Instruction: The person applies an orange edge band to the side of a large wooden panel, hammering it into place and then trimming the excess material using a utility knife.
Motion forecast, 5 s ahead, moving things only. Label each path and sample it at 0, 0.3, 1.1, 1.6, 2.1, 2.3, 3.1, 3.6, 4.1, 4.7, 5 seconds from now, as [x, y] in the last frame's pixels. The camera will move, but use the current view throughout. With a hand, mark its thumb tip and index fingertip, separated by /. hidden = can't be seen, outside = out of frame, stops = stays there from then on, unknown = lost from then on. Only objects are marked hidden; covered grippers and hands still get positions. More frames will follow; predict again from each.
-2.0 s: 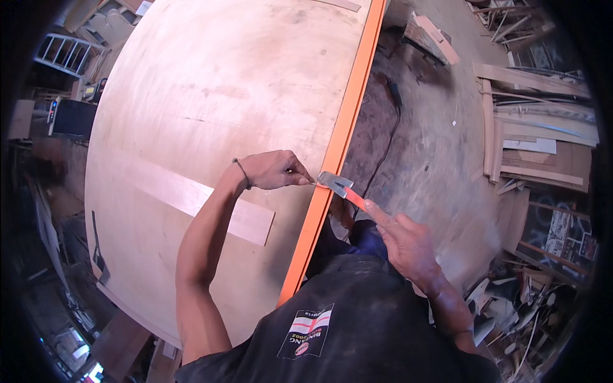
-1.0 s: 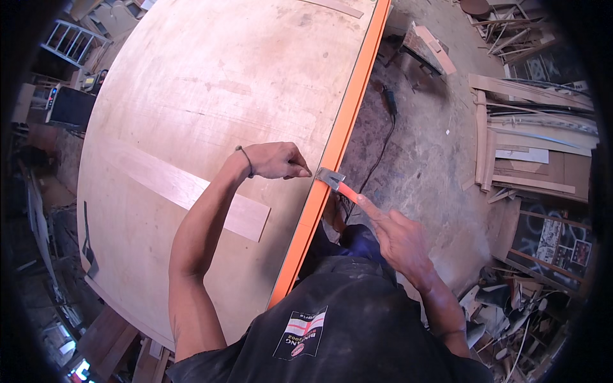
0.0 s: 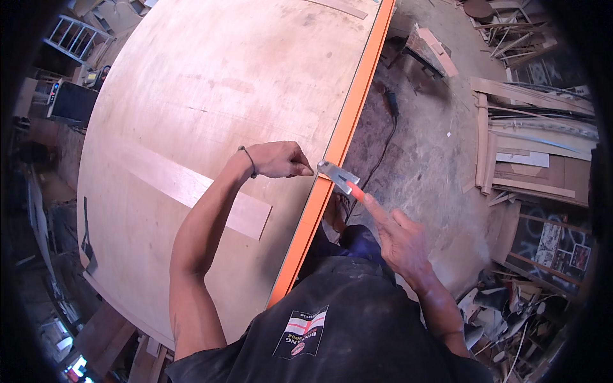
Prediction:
claw hammer with orange handle: [358, 193] [401, 182] [407, 203] [396, 200] [352, 195] [351, 192] [378, 188] [386, 194] [385, 197] [345, 187] [353, 187]
right hand: [378, 225]/[365, 197] [402, 217]/[403, 188] [412, 230]/[414, 209] [404, 227]/[405, 204] [376, 226]/[363, 199] [378, 225]/[364, 197] [393, 221]/[388, 196] [397, 226]/[395, 200] [396, 228]/[396, 201] [374, 217]/[358, 190] [371, 218]/[362, 187]

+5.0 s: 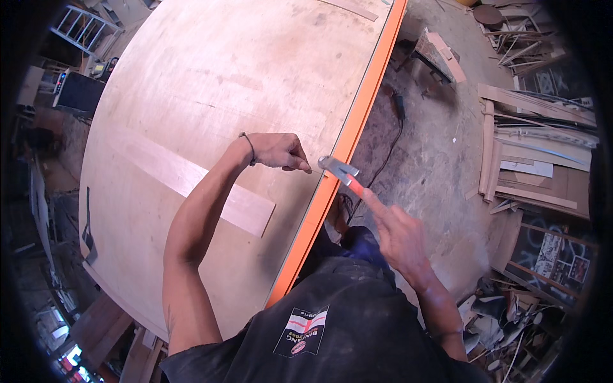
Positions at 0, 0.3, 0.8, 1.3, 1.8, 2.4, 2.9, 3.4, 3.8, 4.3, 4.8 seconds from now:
claw hammer with orange handle: [357, 188] [370, 187] [400, 194] [401, 198] [400, 199] [348, 189] [358, 190] [399, 191] [398, 195] [381, 196] [354, 195]
left hand: [304, 169]/[302, 171] [302, 169]/[303, 171] [303, 168]/[305, 169] [301, 167]/[302, 170] [302, 169]/[293, 174] [306, 170]/[301, 171] [305, 169]/[302, 171] [303, 164]/[288, 171] [305, 171]/[281, 170] [304, 170]/[297, 175] [306, 172]/[304, 174]
right hand: [374, 219]/[366, 187] [384, 219]/[376, 190] [407, 226]/[409, 200] [408, 230]/[409, 206] [408, 231]/[408, 207] [372, 221]/[361, 192] [375, 221]/[365, 194] [407, 224]/[409, 197] [405, 228]/[407, 202] [393, 226]/[395, 200] [373, 227]/[364, 199]

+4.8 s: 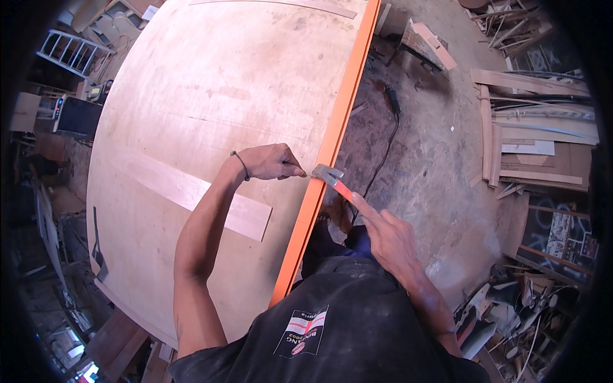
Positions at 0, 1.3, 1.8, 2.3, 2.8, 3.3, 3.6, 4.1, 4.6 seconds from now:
claw hammer with orange handle: [345, 191] [399, 193] [390, 192] [342, 187] [398, 185] [415, 262] [422, 238] [444, 157] [451, 116]
thin utility knife blade: [311, 176] [314, 177] [314, 178] [312, 177] [302, 168] [303, 126] [316, 80] [362, 1] outside
left hand: [298, 173]/[297, 175] [301, 173]/[296, 177] [299, 174]/[297, 177] [298, 174]/[297, 175] [285, 167]/[288, 169] [293, 134]/[299, 138] [311, 83]/[316, 92] outside/[354, 4] outside
right hand: [367, 222]/[355, 194] [406, 224]/[409, 199] [400, 223]/[400, 201] [367, 216]/[355, 188] [402, 214]/[404, 189] [408, 262]/[407, 266] [415, 237]/[416, 241] [442, 163]/[442, 165] [451, 122]/[452, 123]

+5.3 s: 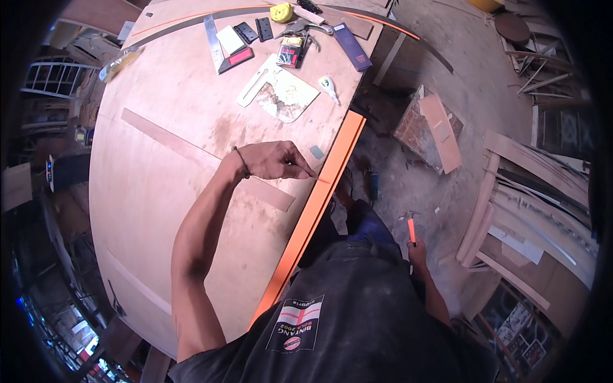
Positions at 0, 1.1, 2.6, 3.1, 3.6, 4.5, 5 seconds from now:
claw hammer with orange handle: [412, 231] [412, 186] [424, 192] [423, 200] [379, 199] [401, 186] [409, 192]
left hand: [307, 177]/[314, 174] [303, 181]/[308, 180] [304, 179]/[310, 178] [296, 176]/[302, 174] [298, 176]/[302, 175] [292, 174]/[298, 172] [299, 177]/[304, 175]
right hand: [408, 239]/[412, 237] [410, 205]/[414, 196] [424, 223]/[427, 197] [424, 230]/[428, 207] [397, 223]/[395, 193] [412, 218]/[411, 190] [416, 222]/[418, 198]

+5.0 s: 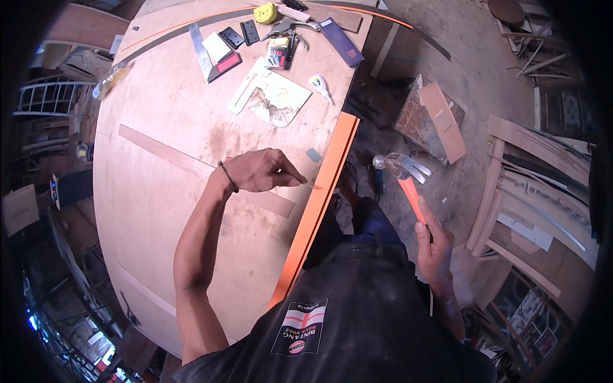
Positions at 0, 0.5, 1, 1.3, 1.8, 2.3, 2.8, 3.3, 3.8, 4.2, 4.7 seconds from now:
claw hammer with orange handle: [410, 192] [402, 195] [344, 199] [343, 199] [402, 192] [404, 193] [379, 207] [354, 212] [401, 191] [407, 193] [409, 191]
right hand: [419, 224]/[420, 198] [413, 224]/[413, 200] [383, 228]/[364, 203] [386, 228]/[361, 203] [415, 222]/[412, 195] [416, 225]/[415, 198] [394, 232]/[387, 206] [383, 235]/[365, 214] [414, 222]/[414, 195] [417, 225]/[418, 199] [418, 223]/[419, 198]

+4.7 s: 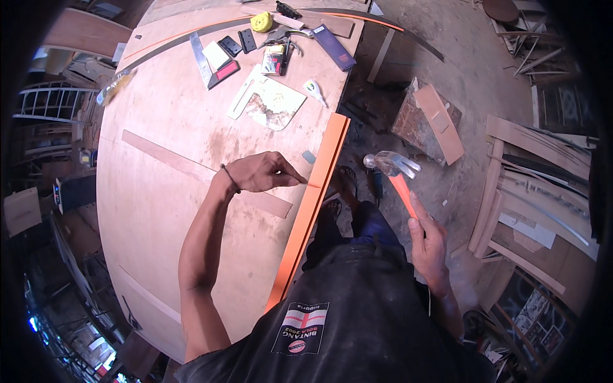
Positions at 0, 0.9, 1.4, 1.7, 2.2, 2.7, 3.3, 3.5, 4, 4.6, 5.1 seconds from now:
claw hammer with orange handle: [401, 188] [344, 208] [402, 184] [409, 192] [410, 202] [404, 215] [399, 219] [399, 218] [393, 218] [376, 216] [367, 217]
thin utility knife blade: [313, 185] [309, 181] [313, 183] [314, 185] [298, 174] [297, 221] [297, 217] stops
left hand: [297, 183]/[302, 181] [295, 181]/[299, 179] [297, 181]/[301, 179] [299, 185]/[294, 178] [283, 178]/[283, 179] [281, 224]/[280, 218] [284, 217]/[276, 220] [285, 216]/[275, 219] [286, 219]/[279, 219] [287, 216]/[285, 215] [286, 216]/[285, 214]
right hand: [412, 219]/[411, 194] [375, 230]/[355, 207] [411, 217]/[412, 190] [416, 223]/[419, 197] [415, 234]/[418, 209] [410, 245]/[413, 220] [404, 250]/[406, 224] [405, 249]/[407, 223] [401, 248]/[403, 221] [387, 248]/[388, 220] [380, 247]/[378, 221]

